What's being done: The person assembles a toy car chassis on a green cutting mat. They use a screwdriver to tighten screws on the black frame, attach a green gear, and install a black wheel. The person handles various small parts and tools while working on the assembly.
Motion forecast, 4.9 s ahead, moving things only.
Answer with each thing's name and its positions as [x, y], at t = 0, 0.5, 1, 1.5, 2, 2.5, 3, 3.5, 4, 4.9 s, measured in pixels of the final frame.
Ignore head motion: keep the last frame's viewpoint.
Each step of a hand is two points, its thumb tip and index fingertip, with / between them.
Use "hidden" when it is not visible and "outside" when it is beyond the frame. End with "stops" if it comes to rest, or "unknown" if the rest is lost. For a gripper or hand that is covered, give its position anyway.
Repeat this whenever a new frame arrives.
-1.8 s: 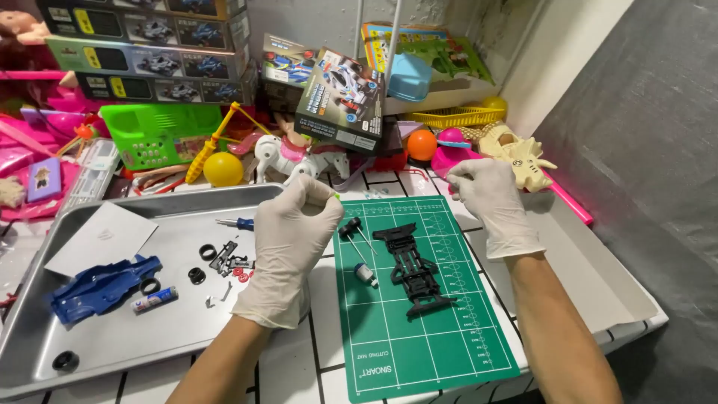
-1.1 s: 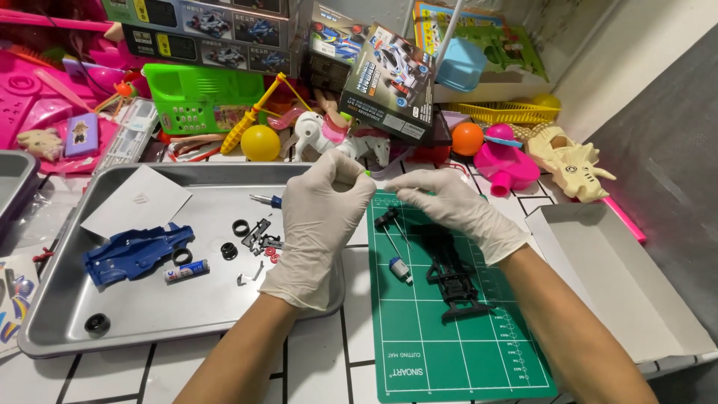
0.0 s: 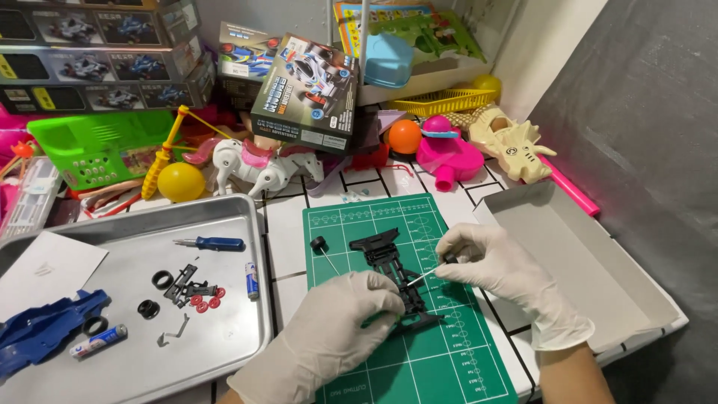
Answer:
metal axle with black wheel: [433, 270] [443, 287] [435, 300] [433, 301] [432, 302] [428, 300] [429, 297] [434, 298] stops
left hand: [394, 319]/[398, 316] [389, 312]/[375, 328] [398, 300]/[369, 325] [382, 315]/[400, 294] [368, 327]/[402, 311] [381, 321]/[402, 300] [372, 315]/[398, 297] [385, 308]/[407, 291] [380, 310]/[404, 288] [388, 297]/[394, 301]
right hand: [436, 276]/[440, 260] [450, 283]/[443, 282] [448, 292]/[441, 290] [445, 295]/[438, 292] [444, 295]/[436, 294] [440, 294]/[432, 291] [439, 290]/[434, 290] [448, 293]/[441, 290] stops

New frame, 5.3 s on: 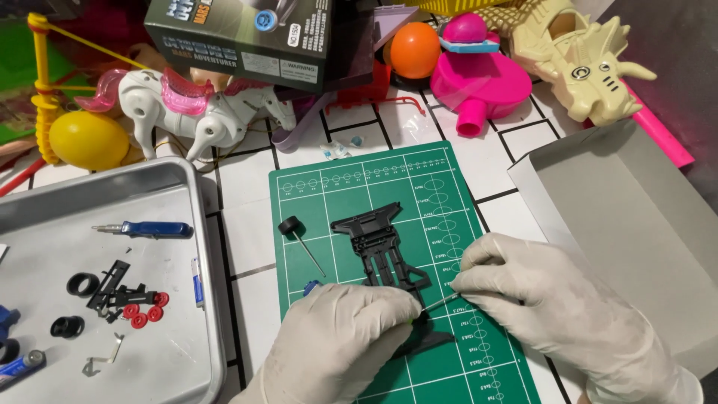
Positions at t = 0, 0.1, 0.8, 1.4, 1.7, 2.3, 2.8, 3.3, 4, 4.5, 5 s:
black toy car chassis: [388, 272] [388, 275] [391, 262] [386, 257] [388, 259] [390, 271] [374, 262] [368, 258] [374, 263] [366, 260] [366, 258]
small green gear: hidden [409, 325] hidden hidden [417, 315] [415, 305] hidden hidden hidden hidden hidden
metal axle with black wheel: [445, 300] [446, 303] [447, 305] [447, 301] [445, 301] [442, 299] [440, 302] [440, 300] [436, 296] [430, 303] [426, 304]
left hand: [410, 320]/[408, 313] [404, 323]/[403, 316] [399, 307]/[409, 315] [407, 320]/[412, 311] [393, 313]/[427, 297] [420, 347]/[410, 285] [424, 331]/[407, 295] [427, 317]/[406, 296] [417, 329]/[405, 303] [409, 320]/[399, 299] [406, 319]/[397, 299]
right hand: [463, 291]/[455, 289] [463, 293]/[454, 291] [469, 303]/[452, 296] [462, 297]/[451, 291] [463, 297]/[452, 293] [461, 294]/[450, 296] [461, 298]/[447, 296] [462, 298]/[450, 293] [462, 293]/[446, 283] [459, 303]/[443, 302] [463, 308]/[448, 305]

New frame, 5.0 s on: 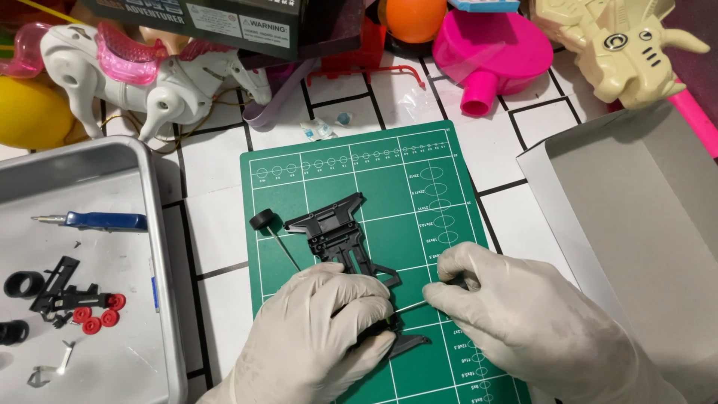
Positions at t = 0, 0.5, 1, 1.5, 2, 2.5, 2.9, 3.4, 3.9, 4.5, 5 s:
black toy car chassis: [350, 260] [349, 259] [338, 261] [333, 257] [333, 260] [338, 261] stops
left hand: [393, 331]/[383, 309] [396, 326]/[381, 307] [389, 336]/[381, 306] [394, 332]/[381, 306] [395, 333]/[379, 307] [400, 336]/[378, 307] [409, 343]/[383, 321] [404, 329]/[385, 304] [399, 326]/[386, 304] [419, 342]/[385, 322] [402, 329]/[382, 301]
right hand: [457, 312]/[441, 307] [460, 292]/[430, 290] [440, 301]/[423, 296] [437, 307]/[427, 290] [437, 286]/[424, 274] [454, 281]/[423, 272] [463, 296]/[434, 283] [451, 290]/[442, 278] [446, 285]/[444, 272] [453, 261]/[425, 271] [455, 270]/[426, 276]

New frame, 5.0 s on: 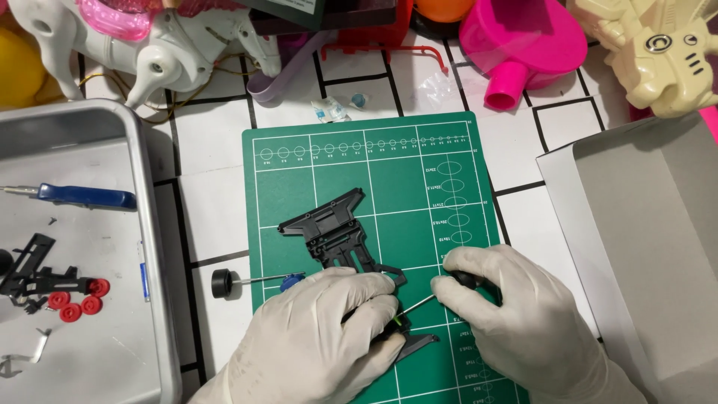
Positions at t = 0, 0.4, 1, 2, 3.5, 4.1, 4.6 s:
small green gear: [397, 321] [398, 325] hidden hidden [386, 330] [375, 332] [374, 334]
metal axle with black wheel: [425, 301] [421, 304] [425, 307] [425, 298] [412, 308] [407, 317] [406, 315]
left hand: [412, 334]/[392, 303] [414, 341]/[394, 312] [407, 335]/[389, 312] [415, 338]/[398, 304] [414, 350]/[375, 316] [375, 348]/[367, 312] [373, 345]/[361, 319]
right hand: [466, 272]/[437, 278] [483, 273]/[436, 283] [482, 285]/[440, 288] [477, 264]/[435, 272] [481, 287]/[428, 284] [437, 316]/[426, 295] [446, 308]/[420, 289]

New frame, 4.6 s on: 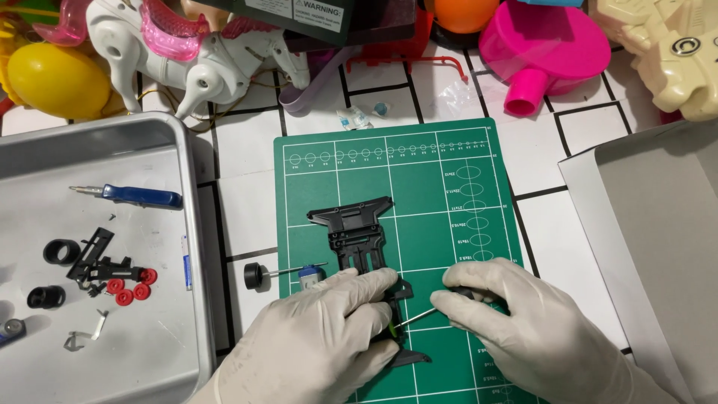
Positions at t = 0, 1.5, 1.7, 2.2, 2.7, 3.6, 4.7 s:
left hand: [391, 340]/[380, 315] [376, 311]/[381, 313] [384, 323]/[376, 322] [410, 331]/[383, 313] [424, 344]/[376, 324] [430, 341]/[413, 302] [380, 307]/[399, 318]
right hand: [464, 309]/[438, 289] [465, 302]/[439, 293] [463, 306]/[442, 294] [467, 308]/[444, 298] [484, 300]/[443, 294] [466, 284]/[442, 280] [472, 279]/[447, 290]

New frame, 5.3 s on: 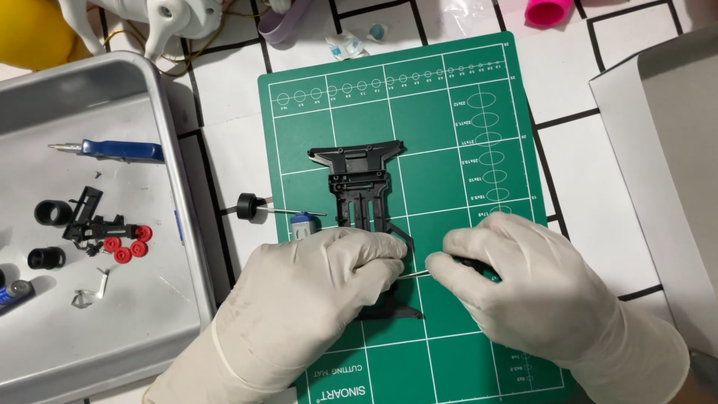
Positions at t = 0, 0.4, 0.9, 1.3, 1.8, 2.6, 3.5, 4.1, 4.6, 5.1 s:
black toy car chassis: [363, 215] [362, 211] [366, 212] [365, 210] [365, 209] [351, 196] [355, 187] [355, 188] [359, 185] [358, 193]
metal axle with black wheel: [420, 274] [417, 274] [421, 278] [418, 275] [418, 263] [410, 264] [400, 271] [398, 275] [398, 270] [397, 277]
left hand: [358, 263]/[391, 257] [372, 273]/[379, 269] [381, 266]/[397, 262] [383, 267]/[392, 258] [370, 253]/[373, 258] [369, 244]/[364, 257] [361, 242]/[361, 248] [355, 242]/[361, 255] [346, 238]/[356, 246] [355, 290]/[374, 221]
right hand: [450, 239]/[443, 254] [444, 264]/[438, 255] [438, 265]/[435, 280] [446, 275]/[438, 259] [461, 253]/[435, 250] [448, 250]/[422, 255] [430, 257]/[415, 266] [428, 258]/[415, 270] [418, 273]/[415, 266] [415, 279]/[410, 266]

